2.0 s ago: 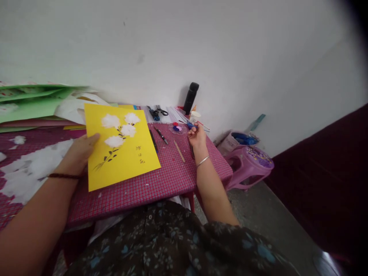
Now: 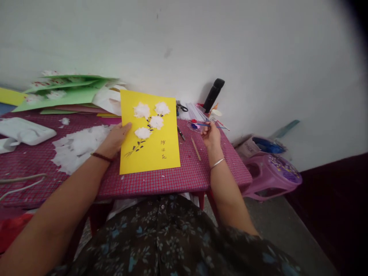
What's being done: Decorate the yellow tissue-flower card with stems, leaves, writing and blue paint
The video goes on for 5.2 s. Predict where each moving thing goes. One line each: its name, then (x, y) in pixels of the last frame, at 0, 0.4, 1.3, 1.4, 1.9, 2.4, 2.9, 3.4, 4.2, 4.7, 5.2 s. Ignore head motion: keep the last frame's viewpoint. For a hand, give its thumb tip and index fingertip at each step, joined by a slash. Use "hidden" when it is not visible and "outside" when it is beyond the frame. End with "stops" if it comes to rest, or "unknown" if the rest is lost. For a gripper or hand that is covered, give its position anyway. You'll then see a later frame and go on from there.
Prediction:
thin blue paintbrush: (208, 125) (207, 125) (206, 125) (205, 125) (204, 126) (203, 125) (202, 125) (203, 125) (203, 122) (199, 125) (189, 121)
right hand: (210, 121)/(208, 124) (209, 122)/(207, 123) (208, 122)/(206, 124) (208, 122)/(206, 124) (205, 124)/(204, 123) (201, 123)/(201, 123) (201, 124)/(200, 123) (202, 124)/(202, 123) (210, 120)/(207, 121) (208, 118)/(203, 122) (201, 119)/(196, 121)

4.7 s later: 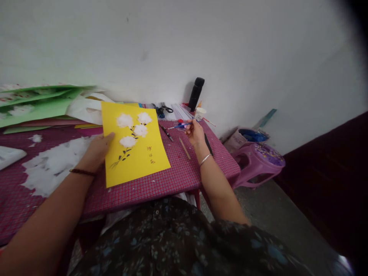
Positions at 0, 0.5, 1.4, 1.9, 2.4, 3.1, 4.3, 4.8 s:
thin blue paintbrush: (184, 125) (174, 122) (176, 128) stops
right hand: (192, 117)/(188, 122) (185, 119)/(181, 122) (183, 121)/(180, 126) (183, 121)/(181, 125) (183, 123)/(180, 126) (183, 122)/(180, 126) (182, 123)/(178, 126) (180, 123)/(177, 127)

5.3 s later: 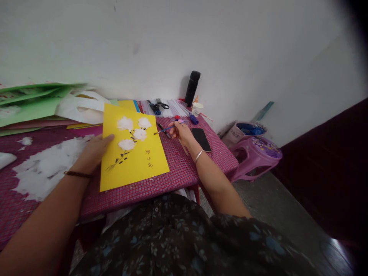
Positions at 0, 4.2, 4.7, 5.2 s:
yellow card with white tissue flowers: (132, 146) (142, 156) (145, 151) (148, 146)
thin blue paintbrush: (171, 127) (189, 107) (194, 111) (198, 112)
left hand: (117, 139)/(120, 138) (127, 143)/(126, 146) unknown
right hand: (174, 120)/(170, 126) (187, 103)/(185, 109) (193, 107)/(190, 111) (198, 109)/(195, 111)

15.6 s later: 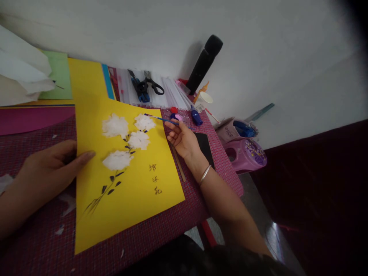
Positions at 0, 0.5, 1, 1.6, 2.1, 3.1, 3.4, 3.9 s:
thin blue paintbrush: (167, 121) (164, 120) (164, 120) (167, 120) (164, 125) (175, 127) (170, 127) (180, 124)
right hand: (178, 121)/(172, 120) (175, 121)/(169, 121) (170, 114)/(160, 118) (177, 114)/(166, 118) (170, 118)/(162, 124) (184, 120)/(178, 126) (179, 121)/(173, 126) (188, 117)/(182, 122)

